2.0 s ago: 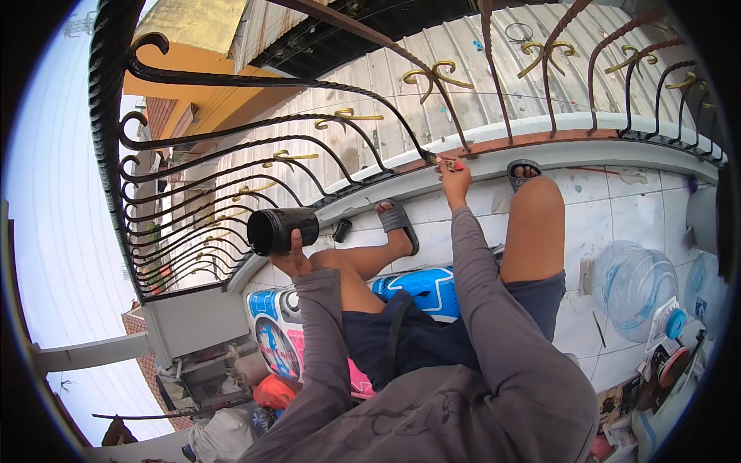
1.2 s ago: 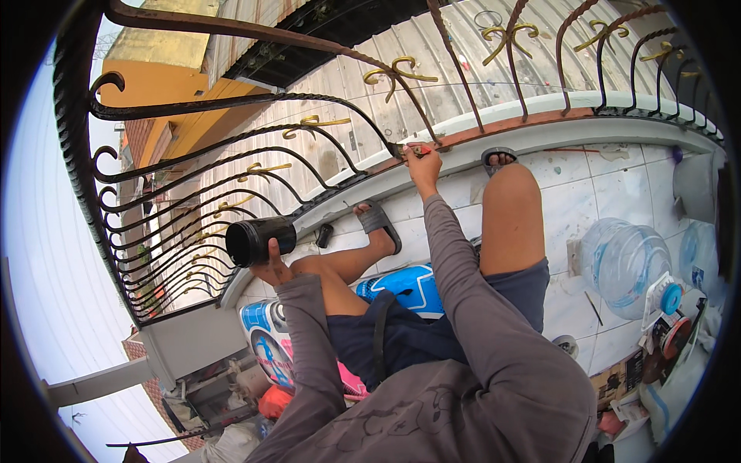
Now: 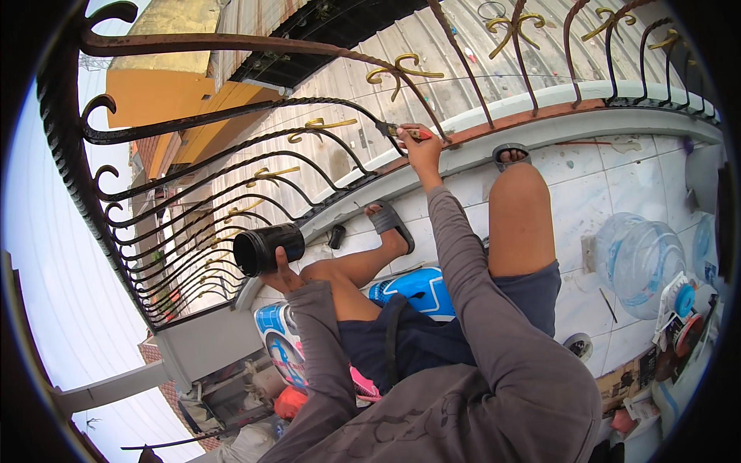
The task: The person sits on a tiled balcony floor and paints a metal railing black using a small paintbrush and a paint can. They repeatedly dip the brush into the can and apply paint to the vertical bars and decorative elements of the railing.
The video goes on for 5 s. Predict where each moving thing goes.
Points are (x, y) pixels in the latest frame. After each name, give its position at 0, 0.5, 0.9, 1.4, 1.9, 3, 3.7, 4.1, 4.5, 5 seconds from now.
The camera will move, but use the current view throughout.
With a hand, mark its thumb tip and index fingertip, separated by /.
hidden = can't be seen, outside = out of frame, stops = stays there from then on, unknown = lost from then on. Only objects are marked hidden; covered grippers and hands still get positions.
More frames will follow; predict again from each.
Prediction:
black paint can: (269, 249) (269, 249) (269, 249) (269, 247) (269, 247) (269, 251) (279, 234) (269, 183) (263, 193) (247, 198)
small red-handled paintbrush: (405, 132) (401, 124) (396, 122) (389, 115) (396, 124) (430, 151) (419, 131) (372, 126) (407, 158) (391, 140)
left hand: (279, 247)/(258, 239) (279, 247)/(259, 241) (279, 246)/(258, 240) (280, 246)/(258, 238) (280, 246)/(258, 237) (280, 250)/(259, 241) (297, 236)/(275, 227) (294, 198)/(266, 184) (285, 203)/(255, 196) (268, 203)/(244, 202)
right hand: (398, 131)/(401, 129) (395, 125)/(398, 123) (391, 119)/(393, 117) (386, 116)/(388, 112) (391, 124)/(394, 120) (428, 148)/(430, 148) (417, 127)/(421, 124) (369, 131)/(371, 124) (409, 159)/(411, 154) (369, 120)/(370, 116)

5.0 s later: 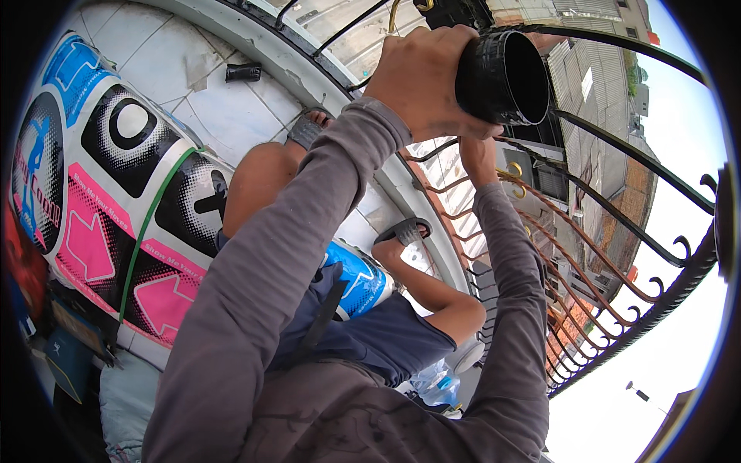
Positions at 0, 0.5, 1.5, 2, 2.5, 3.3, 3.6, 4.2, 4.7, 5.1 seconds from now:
black paint can: (500, 78) (498, 68) (494, 68) (493, 67) (492, 68) (492, 65) (490, 65) (490, 72) stops
small red-handled paintbrush: (431, 145) (454, 134) (486, 135) hidden hidden hidden (518, 151) (488, 152) (497, 163) (493, 151)
right hand: (457, 130)/(459, 128) (445, 145)/(448, 145) (444, 135)/(455, 132) (450, 131)/(465, 128) (446, 135)/(457, 130) (447, 130)/(457, 126) (492, 140)/(501, 131) (486, 156)/(501, 156) (498, 171)/(511, 165) (497, 157)/(508, 156)

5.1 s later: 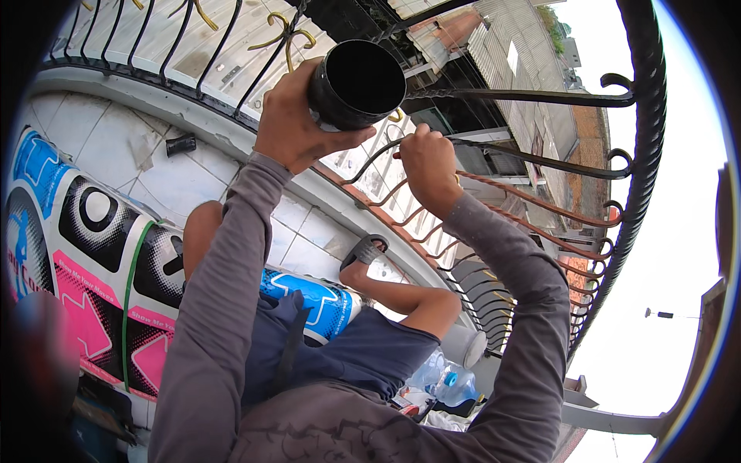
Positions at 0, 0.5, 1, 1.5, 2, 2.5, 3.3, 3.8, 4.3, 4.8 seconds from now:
black paint can: (357, 86) (354, 85) (359, 83) (351, 91) (338, 90) stops
small red-handled paintbrush: (406, 150) (393, 142) (372, 156) (341, 178) (324, 175) (322, 175) (337, 175) (320, 175) (323, 180) (334, 191)
left hand: (370, 133)/(335, 70) (368, 132)/(335, 72) (363, 128)/(337, 67) (366, 141)/(331, 80) (360, 144)/(322, 84) (357, 142)/(321, 81) (359, 137)/(326, 84) (355, 141)/(324, 87) (358, 140)/(323, 86) (353, 136)/(336, 89)
right hand: (411, 155)/(422, 150) (390, 148)/(401, 143) (363, 166)/(369, 164) (342, 168)/(341, 171) (321, 176)/(322, 172) (321, 176)/(324, 174) (335, 170)/(337, 170) (322, 172)/(322, 171) (323, 186)/(324, 182) (330, 196)/(331, 191)

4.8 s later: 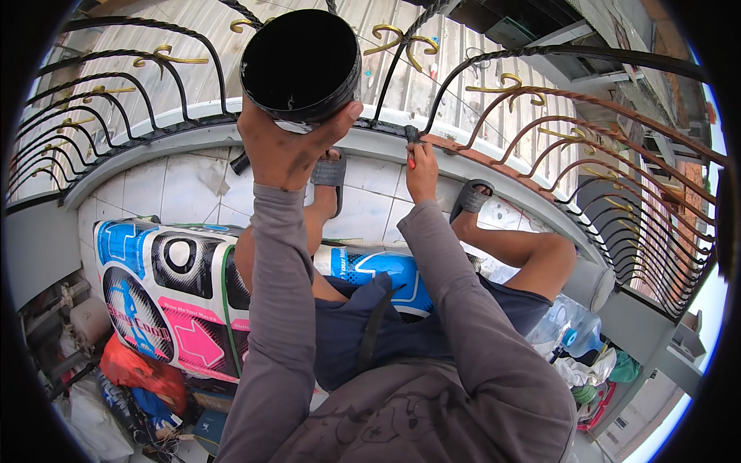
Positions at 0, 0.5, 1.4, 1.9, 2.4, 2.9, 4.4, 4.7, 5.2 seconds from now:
small red-handled paintbrush: (412, 146) (442, 147) (449, 147) (441, 150) (440, 148) (450, 152) (404, 151) (397, 135) (406, 137)
left hand: (354, 107)/(309, 65) (360, 103)/(307, 63) (356, 103)/(313, 67) (353, 106)/(310, 71) (355, 104)/(311, 69) (348, 102)/(304, 65) (350, 101)/(306, 65) (342, 96)/(302, 65) (341, 97)/(298, 65)
right hand: (410, 153)/(409, 148) (446, 147)/(448, 147) (443, 147)/(445, 144) (442, 145)/(442, 143) (441, 147)/(443, 146) (449, 153)/(452, 149) (405, 147)/(410, 143) (393, 136)/(395, 135) (398, 140)/(397, 136)

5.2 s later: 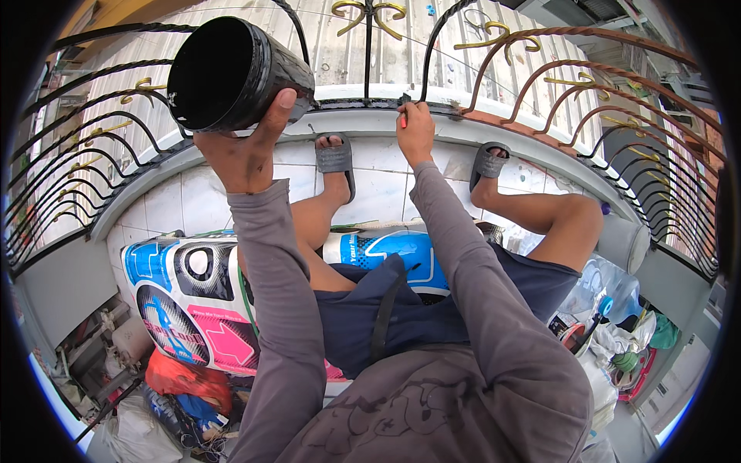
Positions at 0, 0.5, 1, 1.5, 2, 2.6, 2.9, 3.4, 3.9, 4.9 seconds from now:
black paint can: (239, 76) (240, 76) (236, 74) (244, 75) (269, 67) (285, 55) (301, 53) stops
small red-handled paintbrush: (404, 110) (389, 102) (416, 101) (458, 123) (463, 122) (475, 134) (483, 120) (500, 124) (492, 120) (477, 132)
left hand: (290, 88)/(245, 68) (292, 89)/(245, 66) (289, 89)/(243, 68) (295, 90)/(248, 65) (313, 79)/(265, 53) (331, 72)/(290, 48) (346, 76)/(302, 44) (354, 73)/(314, 46) stops
right hand: (396, 114)/(395, 111) (389, 100)/(389, 99) (407, 106)/(407, 101) (453, 123)/(453, 118) (456, 123)/(456, 118) (477, 137)/(475, 130) (483, 116)/(483, 114) (488, 129)/(490, 123) (489, 122)/(490, 119) (476, 130)/(477, 128)

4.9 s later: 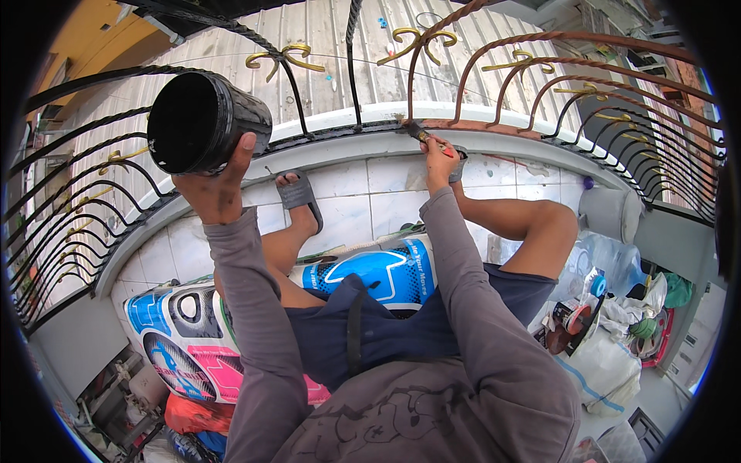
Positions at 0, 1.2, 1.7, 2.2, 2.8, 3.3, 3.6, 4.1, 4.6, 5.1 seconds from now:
black paint can: (208, 124) (191, 143) (196, 141) (208, 130) stops
small red-handled paintbrush: (428, 139) (388, 121) (440, 131) (435, 130) (448, 130) (427, 130) (426, 129) (429, 129) (430, 127) (431, 133)
left hand: (251, 134)/(216, 120) (225, 146)/(178, 125) (234, 146)/(190, 125) (244, 136)/(199, 116) (243, 139)/(203, 119) (249, 137)/(210, 119) (249, 135)/(213, 120) (246, 137)/(205, 118) (246, 138)/(203, 117) (244, 137)/(197, 115)
right hand: (427, 137)/(428, 135) (380, 132)/(382, 129) (438, 132)/(440, 129) (435, 131)/(436, 128) (443, 129)/(443, 124) (428, 134)/(426, 130) stops

